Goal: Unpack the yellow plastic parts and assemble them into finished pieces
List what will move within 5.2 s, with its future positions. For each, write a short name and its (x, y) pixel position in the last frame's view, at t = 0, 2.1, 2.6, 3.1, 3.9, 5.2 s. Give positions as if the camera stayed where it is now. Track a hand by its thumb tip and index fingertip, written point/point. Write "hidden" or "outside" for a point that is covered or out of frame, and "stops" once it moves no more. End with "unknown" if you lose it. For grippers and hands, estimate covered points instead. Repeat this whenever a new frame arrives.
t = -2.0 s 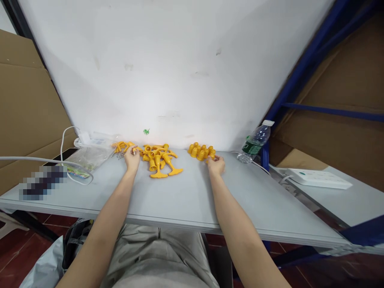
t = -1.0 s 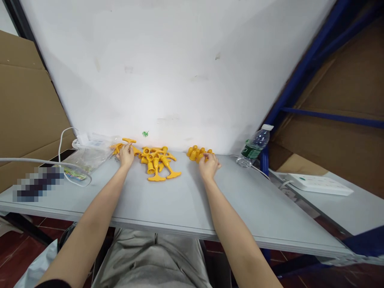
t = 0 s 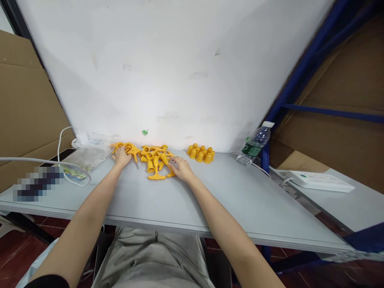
dark smartphone: (38, 183) hidden (48, 183) (45, 183) (37, 183) (37, 183)
yellow T-handle corkscrew: (172, 171) (172, 171) (172, 171) (172, 171) (171, 155) (160, 151)
yellow plastic cap: (164, 159) (164, 159) (164, 159) (164, 159) (178, 159) (174, 156)
right hand: (170, 164)/(167, 159) (169, 167)/(166, 161) (169, 167)/(166, 161) (169, 168)/(166, 160) (174, 162)/(174, 152) (172, 159)/(171, 153)

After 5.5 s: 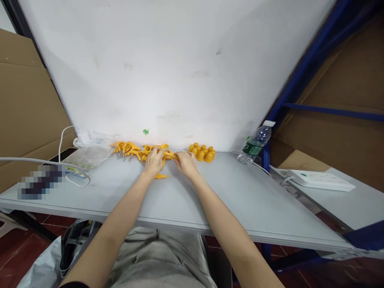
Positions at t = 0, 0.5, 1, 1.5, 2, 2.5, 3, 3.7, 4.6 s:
yellow T-handle corkscrew: (162, 154) (164, 155) (161, 152) (145, 145) (133, 138) (130, 146) (132, 146) hidden hidden
yellow plastic cap: (174, 157) (177, 155) (197, 154) stops
yellow T-handle corkscrew: hidden hidden hidden hidden hidden hidden hidden (171, 155) (166, 149)
left hand: (161, 156)/(167, 149) (164, 157)/(166, 151) (161, 157)/(160, 152) (148, 149)/(150, 144) (135, 147)/(136, 138) (132, 150)/(135, 148) (134, 156)/(137, 146) (139, 156)/(140, 152) (151, 153)/(152, 145)
right hand: (174, 158)/(172, 156) (179, 154)/(177, 154) (194, 156)/(195, 153) (194, 158)/(194, 159) (193, 160)/(190, 157) (192, 161)/(189, 159) (191, 161)/(188, 160) (180, 158)/(177, 154) (172, 155)/(173, 153)

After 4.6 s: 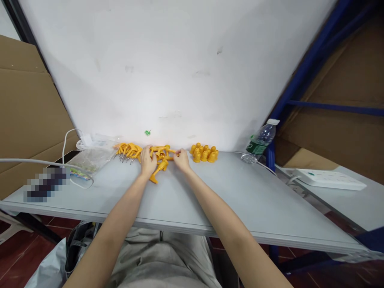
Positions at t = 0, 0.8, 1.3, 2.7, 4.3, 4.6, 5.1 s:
yellow T-handle corkscrew: (167, 150) (162, 153) (163, 156) (153, 147) hidden (140, 145) (136, 151)
yellow plastic cap: (178, 153) (174, 156) (176, 156) (192, 157) (187, 149) stops
left hand: (153, 154)/(153, 147) (157, 154)/(162, 149) (160, 156)/(164, 151) (153, 150)/(152, 148) unknown
right hand: (174, 155)/(175, 154) (171, 158)/(168, 152) (174, 157)/(172, 153) (188, 158)/(189, 155) (180, 157)/(180, 155) (179, 159)/(179, 156) (179, 162)/(178, 158)

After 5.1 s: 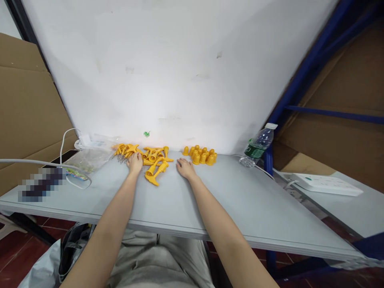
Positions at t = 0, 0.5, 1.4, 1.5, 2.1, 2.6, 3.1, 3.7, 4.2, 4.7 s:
yellow T-handle corkscrew: (167, 159) (167, 159) (172, 162) (172, 163) (161, 158) (159, 158) (160, 158) (154, 151) (141, 149) (135, 146)
yellow plastic cap: (166, 150) (166, 150) (181, 154) (184, 157) (172, 156) (171, 158) (172, 158) (186, 154) stops
left hand: (139, 157)/(140, 153) (139, 159)/(142, 153) (139, 162)/(140, 154) (139, 161)/(140, 153) (163, 161)/(165, 151) (158, 160)/(159, 153) (158, 161)/(159, 153) (153, 156)/(152, 153) (147, 150)/(142, 145) (137, 150)/(140, 147)
right hand: (177, 164)/(177, 160) (175, 162)/(171, 157) (178, 165)/(170, 160) (177, 165)/(171, 161) (167, 157)/(163, 156) (169, 160)/(165, 159) (170, 160)/(165, 156) (184, 156)/(184, 153) (184, 161)/(183, 161) (180, 164)/(179, 161)

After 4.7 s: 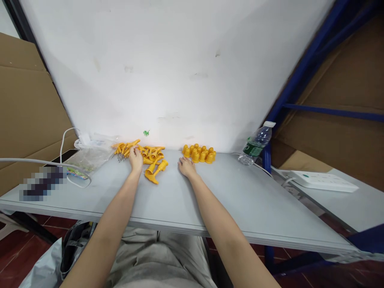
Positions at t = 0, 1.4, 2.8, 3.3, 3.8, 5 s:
yellow T-handle corkscrew: (153, 176) (153, 176) (160, 147) (156, 150) (157, 153) (155, 150)
yellow plastic cap: (163, 165) (163, 165) (172, 152) (169, 154) (170, 154) (187, 156)
left hand: (136, 149)/(139, 146) (146, 154)/(148, 151) (155, 153)/(155, 145) (153, 154)/(156, 149) (156, 157)/(158, 151) (154, 154)/(153, 150)
right hand: (179, 162)/(179, 159) (179, 162)/(177, 161) (170, 153)/(169, 151) (167, 157)/(164, 152) (168, 156)/(166, 151) (186, 156)/(186, 154)

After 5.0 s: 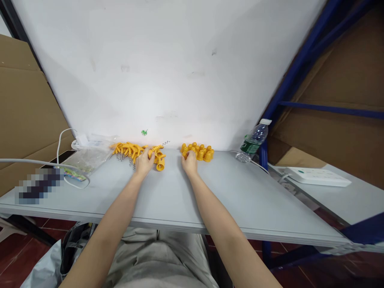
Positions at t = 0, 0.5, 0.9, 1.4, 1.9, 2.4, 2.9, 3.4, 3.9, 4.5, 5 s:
yellow T-handle corkscrew: (154, 150) (146, 147) (139, 151) (135, 151) (135, 151) hidden hidden hidden hidden hidden hidden
yellow T-handle corkscrew: (160, 157) (160, 157) (160, 157) (160, 157) (162, 157) (162, 158) (157, 150) (153, 151) (156, 154) stops
yellow plastic cap: (160, 166) (160, 166) (160, 166) (160, 166) (161, 168) (166, 166) (173, 154) (165, 157) stops
left hand: (153, 153)/(152, 149) (147, 152)/(146, 149) (142, 148)/(140, 146) (139, 153)/(138, 149) (143, 155)/(140, 150) (137, 156)/(140, 152) (151, 154)/(153, 146) (148, 154)/(152, 147) (153, 156)/(157, 149) stops
right hand: (184, 155)/(184, 153) (182, 158)/(179, 159) (178, 158)/(176, 158) (173, 159)/(171, 160) (159, 165)/(158, 163) (162, 164)/(166, 161) (167, 153)/(167, 151) (162, 159)/(160, 153) stops

